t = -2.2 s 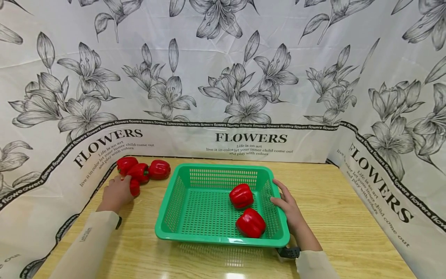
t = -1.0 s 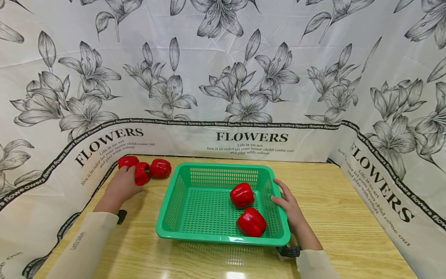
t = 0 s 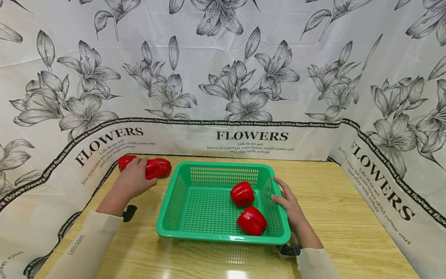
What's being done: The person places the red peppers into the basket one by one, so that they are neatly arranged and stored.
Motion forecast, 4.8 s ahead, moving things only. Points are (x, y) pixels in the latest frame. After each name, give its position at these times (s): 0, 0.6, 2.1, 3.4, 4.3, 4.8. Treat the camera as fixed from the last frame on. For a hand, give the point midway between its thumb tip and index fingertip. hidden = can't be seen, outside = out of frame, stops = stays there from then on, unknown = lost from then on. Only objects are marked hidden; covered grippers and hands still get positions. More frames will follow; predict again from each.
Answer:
red bell pepper: (148, 170) (159, 170) (198, 190) (214, 200) (219, 214) (221, 218)
left hand: (159, 167) (167, 167) (207, 189) (225, 195) (231, 211) (233, 213)

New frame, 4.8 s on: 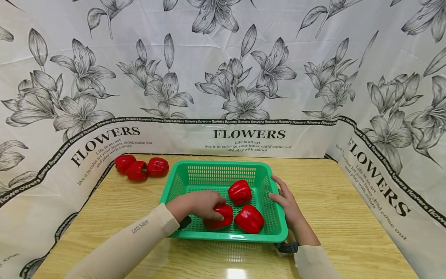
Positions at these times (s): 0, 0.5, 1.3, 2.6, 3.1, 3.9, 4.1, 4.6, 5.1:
left hand: (231, 212) (231, 207) (219, 192) (191, 164) (181, 162) (175, 162) stops

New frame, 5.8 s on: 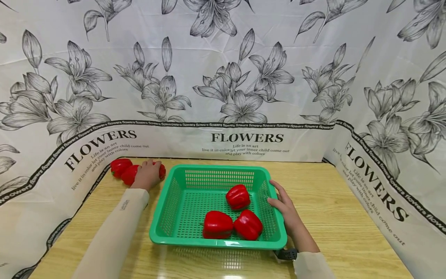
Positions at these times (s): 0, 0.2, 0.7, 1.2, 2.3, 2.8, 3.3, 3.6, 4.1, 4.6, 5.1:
red bell pepper: (156, 170) (157, 171) (158, 171) (159, 169) (159, 164) (162, 160) (168, 158) (173, 158) (182, 160) (189, 164) (196, 169)
left hand: (169, 169) (169, 170) (169, 171) (168, 168) (167, 160) (171, 155) (178, 154) (183, 153) (192, 155) (199, 159) (206, 165)

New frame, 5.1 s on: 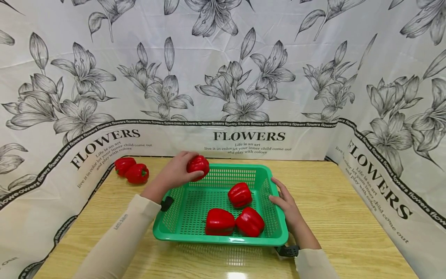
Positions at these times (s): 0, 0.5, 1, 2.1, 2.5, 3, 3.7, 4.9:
red bell pepper: (197, 167) (202, 172) (206, 176) (210, 187) (212, 193) (217, 195) stops
left hand: (208, 164) (214, 168) (217, 173) (224, 184) (225, 190) (230, 191) (231, 191) (222, 178)

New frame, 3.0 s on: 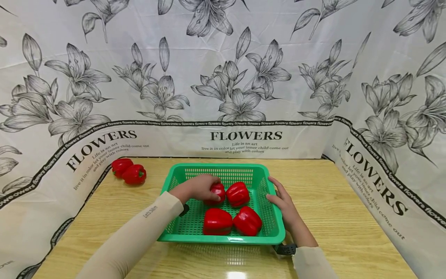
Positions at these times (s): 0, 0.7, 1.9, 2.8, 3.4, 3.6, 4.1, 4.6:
left hand: (227, 191) (228, 191) (219, 178) (204, 169) (194, 164) (189, 163) (175, 162) (164, 163)

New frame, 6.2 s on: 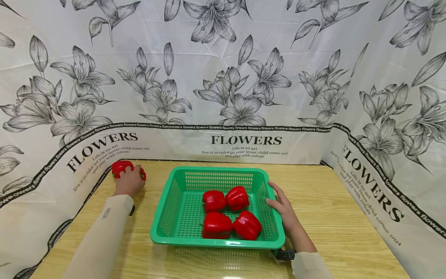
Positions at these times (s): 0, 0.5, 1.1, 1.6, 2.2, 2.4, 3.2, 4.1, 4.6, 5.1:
red bell pepper: (136, 177) (135, 177) (134, 179) (133, 181) (137, 181) (139, 180) (147, 177) (153, 179) (155, 182) (159, 185)
left hand: (150, 173) (148, 174) (147, 177) (147, 179) (151, 178) (153, 178) (159, 174) (164, 176) (166, 178) (171, 180)

